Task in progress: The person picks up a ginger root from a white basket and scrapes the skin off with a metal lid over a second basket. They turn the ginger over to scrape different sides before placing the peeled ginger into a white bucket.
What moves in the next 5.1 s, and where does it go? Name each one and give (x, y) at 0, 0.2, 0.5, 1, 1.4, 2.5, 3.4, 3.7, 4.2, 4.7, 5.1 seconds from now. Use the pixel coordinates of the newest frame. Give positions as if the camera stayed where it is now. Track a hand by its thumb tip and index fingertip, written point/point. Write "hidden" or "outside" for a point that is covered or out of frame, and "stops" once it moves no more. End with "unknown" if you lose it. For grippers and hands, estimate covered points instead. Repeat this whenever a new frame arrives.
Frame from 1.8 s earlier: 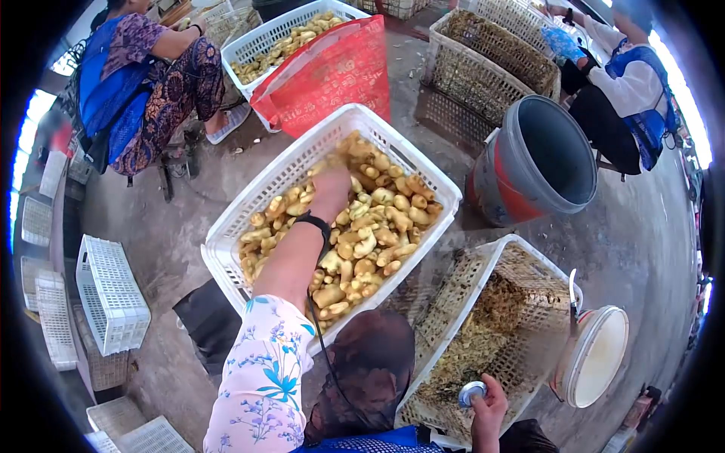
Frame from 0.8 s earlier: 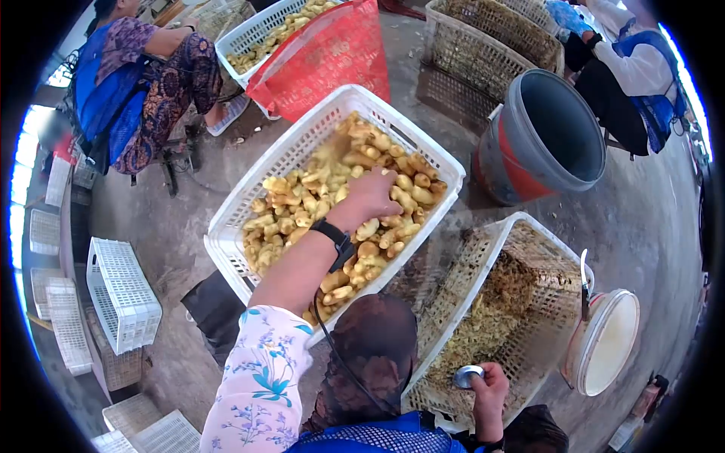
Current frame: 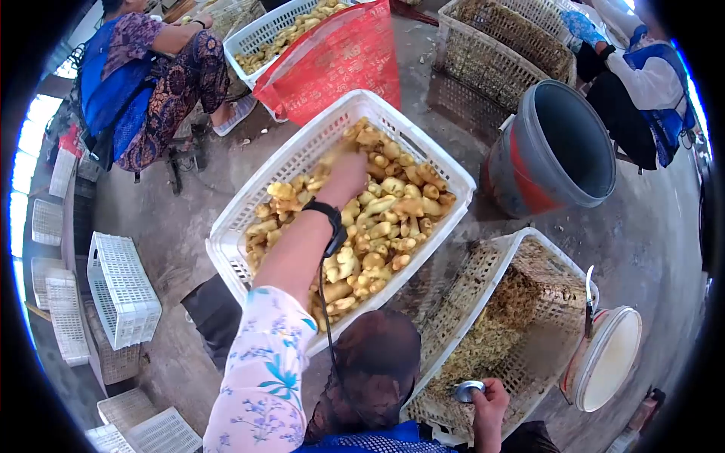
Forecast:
ginger root: hidden hidden hidden (326, 234) (337, 357) (479, 434) (466, 434) (462, 439) (458, 434) (457, 428) (455, 428)
round metal lid: (468, 391) (472, 393) (468, 392) (474, 385) (361, 377) outside (510, 427) (524, 426) (518, 420) (469, 449) (482, 435)
left hand: (362, 176)/(360, 169) (371, 172)/(362, 165) (378, 173)/(366, 170) (310, 250)/(310, 243) (321, 378)/(324, 356) (485, 428)/(499, 421) (468, 434)/(479, 420) (464, 437)/(477, 425) (462, 431)/(474, 417) (461, 421)/(474, 413) (463, 423)/(468, 421)
right hand: (471, 392)/(478, 385) (474, 394)/(481, 389) (469, 392)/(475, 386) (478, 385)/(478, 378) (372, 376)/(369, 368) outside/(497, 452) (514, 427)/(518, 428) (523, 425)/(526, 425) (520, 422)/(525, 418) (472, 449)/(482, 450) (484, 433)/(490, 429)

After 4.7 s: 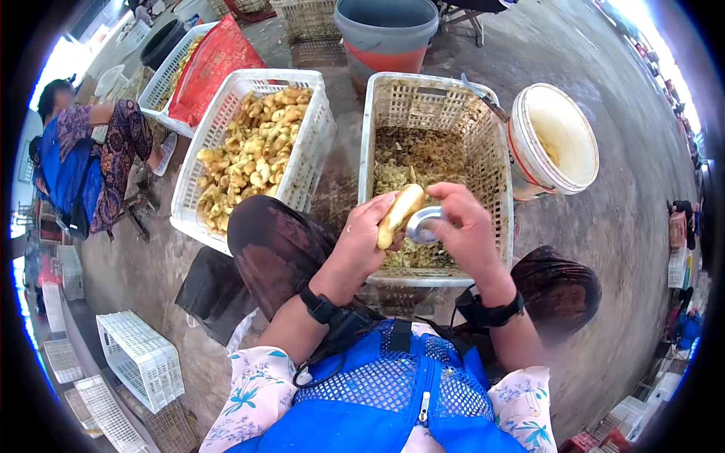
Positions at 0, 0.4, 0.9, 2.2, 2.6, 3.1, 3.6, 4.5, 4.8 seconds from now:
ginger root: (400, 214) (401, 219) (405, 226) (402, 224) (395, 223) (398, 225) (402, 228) (418, 238) (413, 232)
round metal lid: (426, 224) (435, 212) (447, 200) (468, 174) (419, 216) (455, 187) (457, 180) (460, 190) (443, 209)
left hand: (386, 194)/(406, 194) (395, 200)/(411, 209) (399, 206)/(414, 212) (393, 202)/(409, 206) (391, 201)/(407, 209) (394, 202)/(411, 210) (399, 206)/(414, 213) (418, 260)/(427, 221) (414, 258)/(424, 222)
right hand: (429, 222)/(441, 218) (434, 208)/(436, 199) (449, 195)/(454, 193) (464, 171)/(470, 168) (415, 217)/(421, 206) (451, 186)/(454, 179) (452, 172)/(461, 180) (458, 183)/(471, 188) (443, 200)/(451, 199)

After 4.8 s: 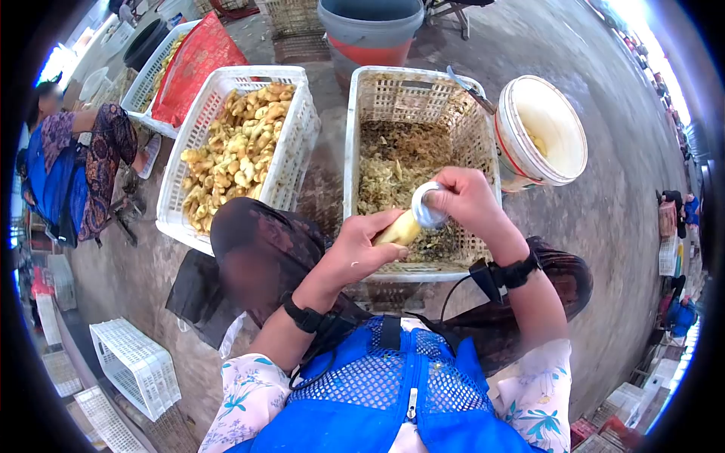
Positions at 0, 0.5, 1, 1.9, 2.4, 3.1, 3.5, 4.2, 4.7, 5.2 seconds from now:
ginger root: (401, 229) (405, 231) (396, 218) (395, 229) (381, 213) (381, 210) (386, 220) (385, 221) (377, 214) (379, 222)
round metal lid: (431, 204) (452, 186) (435, 190) (425, 205) (437, 187) (395, 219) (424, 195) (452, 178) (399, 219) (406, 214)
left hand: (402, 255)/(411, 218) (400, 257)/(409, 218) (399, 244)/(402, 207) (402, 246)/(405, 215) (365, 193)/(394, 202) (366, 191)/(389, 201) (375, 194)/(404, 208) (383, 210)/(405, 208) (366, 193)/(390, 192) (374, 200)/(389, 188)
right hand: (431, 195)/(438, 194) (447, 182)/(454, 183) (434, 181)/(434, 177) (421, 200)/(433, 199) (433, 185)/(442, 187) (403, 204)/(408, 199) (421, 188)/(423, 184) (452, 172)/(461, 173) (400, 217)/(408, 208) (406, 209)/(406, 195)

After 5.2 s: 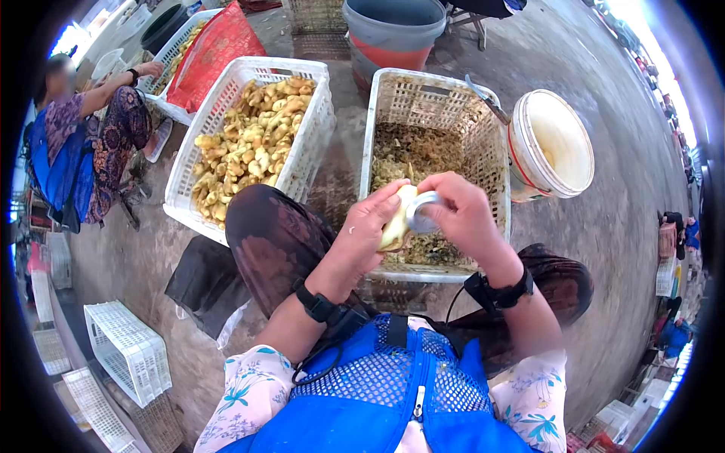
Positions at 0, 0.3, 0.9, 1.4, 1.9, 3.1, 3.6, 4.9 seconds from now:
round metal lid: (426, 212) (428, 214) (440, 199) (438, 209) (441, 206) (445, 204) (433, 208) (440, 199)
left hand: (396, 196)/(409, 187) (396, 193)/(412, 184) (407, 200)/(423, 196) (399, 205)/(426, 203) (401, 200)/(421, 202) (396, 192)/(416, 195) (392, 193)/(405, 188) (400, 198)/(414, 203)
right hand: (426, 207)/(427, 193) (433, 206)/(436, 193) (439, 193)/(442, 189) (434, 203)/(437, 195) (439, 206)/(438, 200) (442, 204)/(454, 198) (430, 207)/(425, 193) (436, 204)/(431, 189)

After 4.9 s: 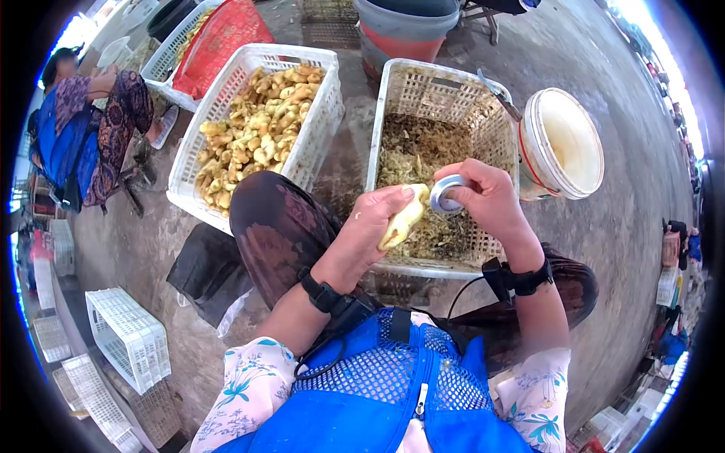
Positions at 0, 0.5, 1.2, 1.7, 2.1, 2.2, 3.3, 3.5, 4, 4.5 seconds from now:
ginger root: (404, 216) (406, 217) (402, 214) (403, 211) (415, 211) (417, 208) (417, 217) (414, 217) (416, 212) (409, 213)
round metal lid: (450, 194) (459, 177) (424, 215) (419, 223) (447, 199) (463, 180) (450, 190) (449, 194) (460, 178) (481, 157)
left hand: (409, 191)/(422, 196) (408, 190)/(424, 195) (403, 181)/(420, 191) (400, 181)/(419, 190) (430, 235)/(440, 201) (428, 237)/(437, 197) (421, 247)/(433, 204) (420, 245)/(430, 200) (420, 237)/(423, 197) (412, 206)/(431, 200)
right hand: (445, 199)/(441, 183) (457, 173)/(460, 170) (429, 209)/(431, 200) (420, 218)/(428, 207) (445, 198)/(446, 190) (466, 175)/(470, 172) (450, 186)/(453, 184) (448, 189)/(456, 191) (464, 168)/(467, 168) (478, 157)/(485, 159)

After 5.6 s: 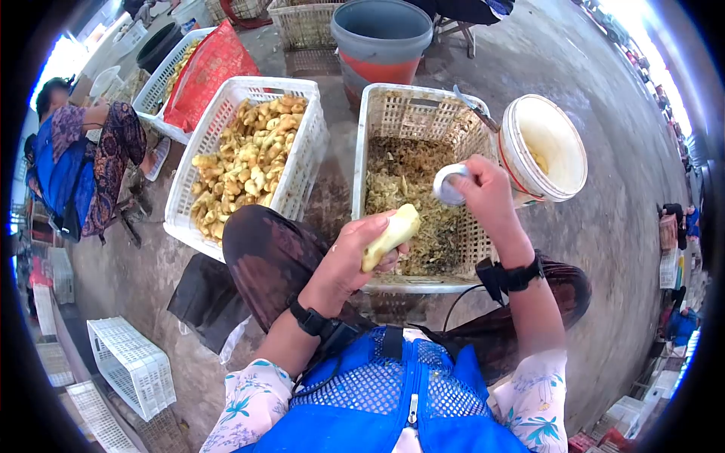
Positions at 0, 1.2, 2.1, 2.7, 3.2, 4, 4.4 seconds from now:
ginger root: (391, 236) (385, 223) (384, 221) (382, 213) (402, 230) (400, 235) (391, 222)
round metal lid: (452, 183) (436, 207) (417, 198) (419, 233) (473, 192) (450, 191) (457, 190)
left hand: (384, 216)/(407, 216) (371, 200)/(401, 214) (373, 201)/(389, 198) (391, 235)/(392, 194) (399, 243)/(404, 231) (395, 246)/(393, 226) (385, 230)/(387, 214)
right hand: (453, 180)/(463, 181) (435, 204)/(440, 198) (418, 196)/(415, 179) (416, 231)/(416, 220) (469, 190)/(467, 182) (449, 188)/(453, 182) (460, 188)/(461, 184)

